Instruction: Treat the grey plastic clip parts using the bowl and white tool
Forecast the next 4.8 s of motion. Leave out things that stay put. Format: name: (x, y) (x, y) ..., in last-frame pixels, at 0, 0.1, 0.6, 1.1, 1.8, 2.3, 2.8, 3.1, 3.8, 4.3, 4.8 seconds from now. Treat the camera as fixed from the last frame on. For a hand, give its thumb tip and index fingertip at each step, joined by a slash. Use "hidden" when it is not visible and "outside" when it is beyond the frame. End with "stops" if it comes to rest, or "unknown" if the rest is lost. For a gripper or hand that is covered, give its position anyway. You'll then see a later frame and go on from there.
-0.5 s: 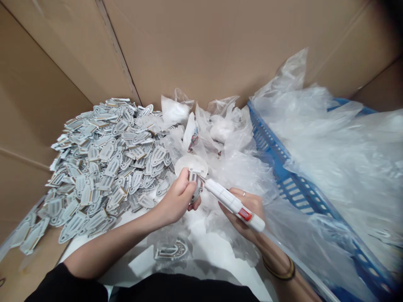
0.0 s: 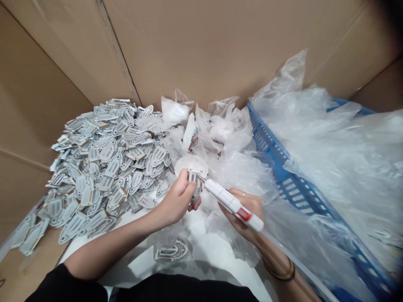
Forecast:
white glue gun with red label: (231, 204) (231, 204) (231, 203) (234, 201) (241, 201) (234, 203) (235, 204) (237, 202) (247, 196) (243, 197) (243, 194)
grey pointed plastic clip: (195, 186) (195, 186) (195, 186) (194, 182) (194, 171) (197, 179) (198, 180) (197, 180) (169, 164) (126, 129) hidden
left hand: (196, 182)/(194, 184) (197, 181)/(195, 184) (197, 182)/(195, 183) (197, 182)/(196, 180) (199, 171)/(198, 169) (205, 181)/(203, 182) (206, 182)/(203, 183) (202, 180)/(202, 184) (171, 168)/(172, 171) (127, 127)/(120, 124) (176, 201)/(171, 200)
right hand: (225, 202)/(236, 216) (224, 202)/(236, 216) (224, 201)/(236, 217) (223, 197)/(228, 210) (224, 198)/(229, 212) (222, 200)/(230, 214) (223, 201)/(233, 216) (222, 200)/(234, 216) (226, 193)/(228, 201) stops

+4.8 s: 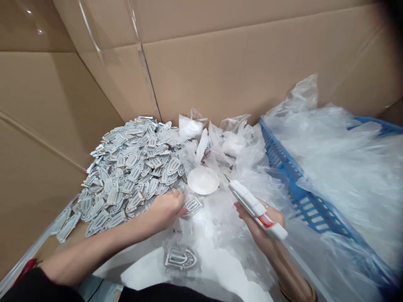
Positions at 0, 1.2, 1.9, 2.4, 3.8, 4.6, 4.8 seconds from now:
white glue gun with red label: (254, 207) (259, 204) (264, 200) (264, 205) (281, 206) (266, 212) (253, 215)
grey pointed plastic clip: hidden hidden hidden hidden (206, 213) (204, 190) (209, 180)
left hand: (188, 209)/(183, 208) (194, 207)/(195, 211) (214, 187)/(211, 191) (222, 182)/(216, 183) (210, 201)/(206, 199) (205, 184)/(202, 188) (210, 180)/(204, 181)
right hand: (238, 205)/(240, 215) (244, 200)/(246, 212) (250, 198)/(251, 209) (247, 199)/(247, 207) (254, 199)/(254, 200) (245, 203)/(242, 210) (240, 206)/(237, 218)

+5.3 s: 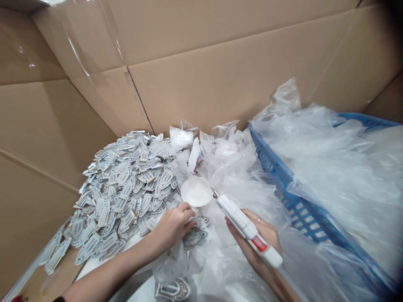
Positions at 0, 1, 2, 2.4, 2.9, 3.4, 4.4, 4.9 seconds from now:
white glue gun with red label: (246, 228) (252, 221) (249, 222) (249, 221) (253, 223) (253, 228) (238, 232) (238, 231)
grey pointed plastic clip: (199, 222) (199, 224) (199, 224) (199, 227) (192, 189) (194, 193) (202, 198) (203, 199)
left hand: (194, 221)/(194, 221) (198, 193)/(200, 197) (199, 221)/(196, 223) (197, 230)/(194, 225) (199, 192)/(201, 192) (203, 194)/(205, 198) (211, 205)/(208, 212) (210, 206)/(209, 213)
right hand: (230, 221)/(231, 231) (234, 215)/(235, 224) (233, 216)/(237, 230) (234, 216)/(236, 228) (235, 215)/(233, 222) (231, 218)/(232, 229) (231, 225)/(238, 242) (232, 226)/(240, 243)

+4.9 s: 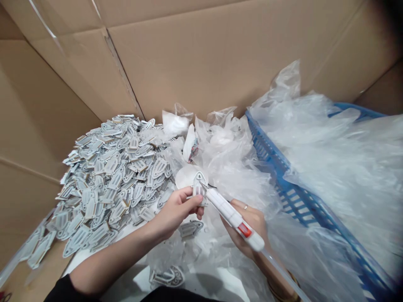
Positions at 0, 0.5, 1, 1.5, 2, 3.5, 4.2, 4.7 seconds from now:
white glue gun with red label: (232, 217) (234, 218) (242, 214) (248, 210) (240, 216) (234, 222) (235, 222) (250, 212)
grey pointed plastic clip: (200, 189) (199, 188) (201, 195) (196, 186) (190, 190) (196, 198) (196, 197) (177, 183)
left hand: (207, 195)/(204, 202) (207, 195)/(205, 201) (203, 199)/(207, 202) (192, 186)/(191, 187) (194, 181)/(190, 184) (203, 196)/(200, 189) (203, 194)/(200, 189) (178, 183)/(182, 178)
right hand: (227, 213)/(235, 228) (227, 214)/(235, 229) (227, 209)/(232, 222) (229, 206)/(229, 215) (225, 211)/(232, 226) (223, 216)/(235, 233) (224, 215)/(234, 232) (231, 206)/(236, 220)

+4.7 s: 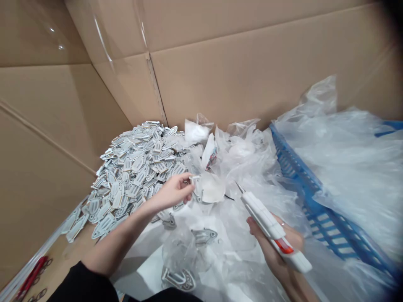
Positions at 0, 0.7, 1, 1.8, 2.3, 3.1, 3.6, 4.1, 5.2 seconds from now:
white glue gun with red label: (272, 229) (267, 228) (269, 227) (266, 226) (264, 224) (266, 222) (264, 220) (264, 220) (248, 228)
grey pointed plastic clip: (197, 187) (166, 150) hidden hidden hidden hidden hidden hidden hidden
grey pointed plastic clip: (204, 236) (204, 236) (204, 236) (204, 236) (204, 236) (204, 236) (205, 236) (205, 231) (200, 193)
left hand: (198, 187)/(200, 183) (165, 148)/(165, 147) (207, 229)/(206, 223) (213, 188)/(212, 192) (212, 187)/(207, 187) (209, 234)/(210, 241) (204, 240)/(201, 230) (201, 232)/(199, 226) (205, 192)/(206, 198)
right hand: (251, 219)/(256, 235) (252, 221)/(257, 235) (252, 219)/(258, 234) (252, 219)/(258, 234) (253, 218)/(261, 237) (250, 216)/(259, 235) (249, 215)/(253, 231) (248, 216)/(254, 232) (236, 224)/(246, 242)

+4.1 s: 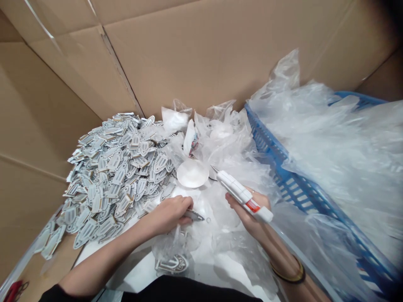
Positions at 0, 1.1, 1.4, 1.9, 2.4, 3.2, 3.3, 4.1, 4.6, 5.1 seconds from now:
white glue gun with red label: (242, 195) (229, 204) (227, 206) (224, 209) (236, 203) (228, 207) (229, 208) (231, 207) (235, 205) (244, 200)
grey pointed plastic clip: (193, 216) (180, 181) (186, 180) (188, 185) (190, 183) (193, 185) (193, 185) (194, 184) (194, 185) (196, 186)
left hand: (189, 218)/(187, 212) (187, 179)/(190, 185) (196, 188)/(194, 186) (197, 194)/(196, 194) (199, 184)/(194, 194) (202, 189)/(200, 198) (202, 189)/(199, 199) (201, 187)/(201, 196) (201, 189)/(199, 198) (204, 195)/(199, 199)
right hand: (228, 193)/(234, 207) (218, 203)/(228, 217) (218, 205)/(225, 217) (217, 208)/(223, 218) (223, 201)/(232, 214) (221, 204)/(231, 218) (220, 204)/(232, 218) (222, 203)/(236, 219) (224, 203)/(237, 219) (227, 198)/(235, 213)

